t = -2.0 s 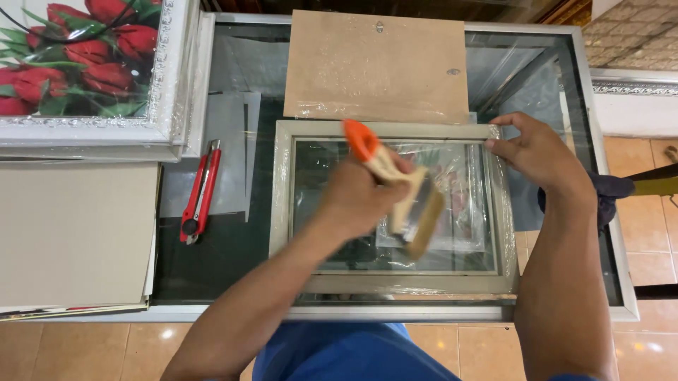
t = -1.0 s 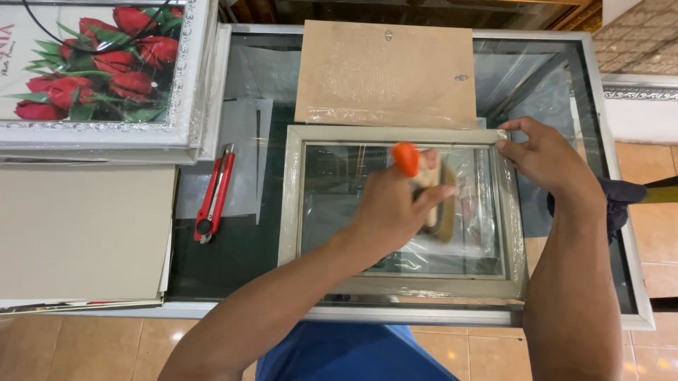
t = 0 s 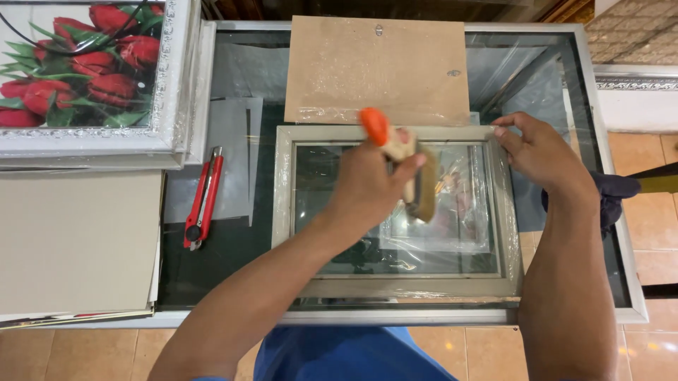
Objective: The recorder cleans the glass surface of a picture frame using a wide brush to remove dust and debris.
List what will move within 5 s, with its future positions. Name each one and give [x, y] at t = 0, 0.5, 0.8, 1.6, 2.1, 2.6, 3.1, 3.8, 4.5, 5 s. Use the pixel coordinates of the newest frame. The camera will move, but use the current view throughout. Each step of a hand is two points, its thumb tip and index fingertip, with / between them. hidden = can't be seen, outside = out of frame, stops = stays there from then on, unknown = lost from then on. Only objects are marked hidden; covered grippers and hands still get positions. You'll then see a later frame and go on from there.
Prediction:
wide paintbrush with orange-tipped wooden handle: [400, 156] [346, 163] [250, 178] [299, 166] [374, 153] [377, 153] [320, 171] [322, 203] [270, 225] [269, 225]
left hand: [417, 161]/[408, 144] [357, 170]/[349, 151] [259, 175]/[248, 166] [305, 170]/[302, 154] [383, 162]/[379, 142] [383, 164]/[382, 142] [332, 175]/[326, 159] [330, 210]/[328, 191] [275, 225]/[267, 212] [273, 225]/[264, 212]
right hand: [500, 134]/[494, 133] [493, 145]/[495, 132] stops

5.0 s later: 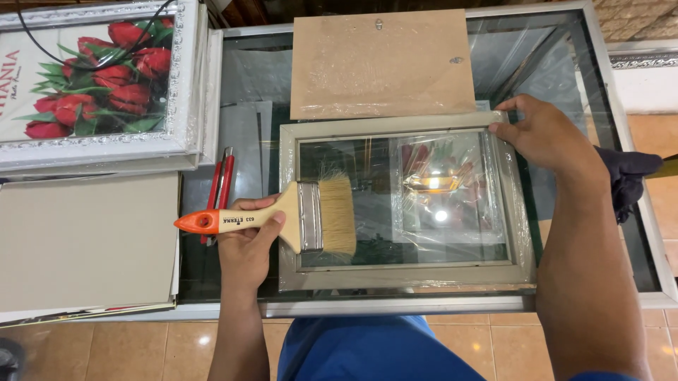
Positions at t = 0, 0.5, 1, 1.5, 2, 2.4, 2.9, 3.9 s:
wide paintbrush with orange-tipped wooden handle: [275, 218] [284, 218] [437, 211] [358, 224] [272, 232] [448, 201] [261, 223] [258, 195]
left hand: [279, 218]/[270, 206] [292, 217]/[283, 205] [456, 222]/[440, 198] [364, 230]/[361, 212] [281, 230]/[273, 217] [461, 213]/[450, 188] [265, 225]/[257, 207] [264, 194]/[257, 181]

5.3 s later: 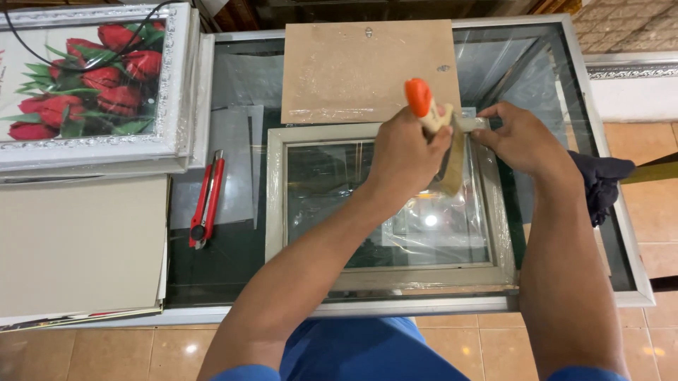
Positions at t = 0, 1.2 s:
wide paintbrush with orange-tipped wooden handle: [438, 132] [394, 124]
left hand: [446, 134]/[439, 115] [395, 132]/[401, 118]

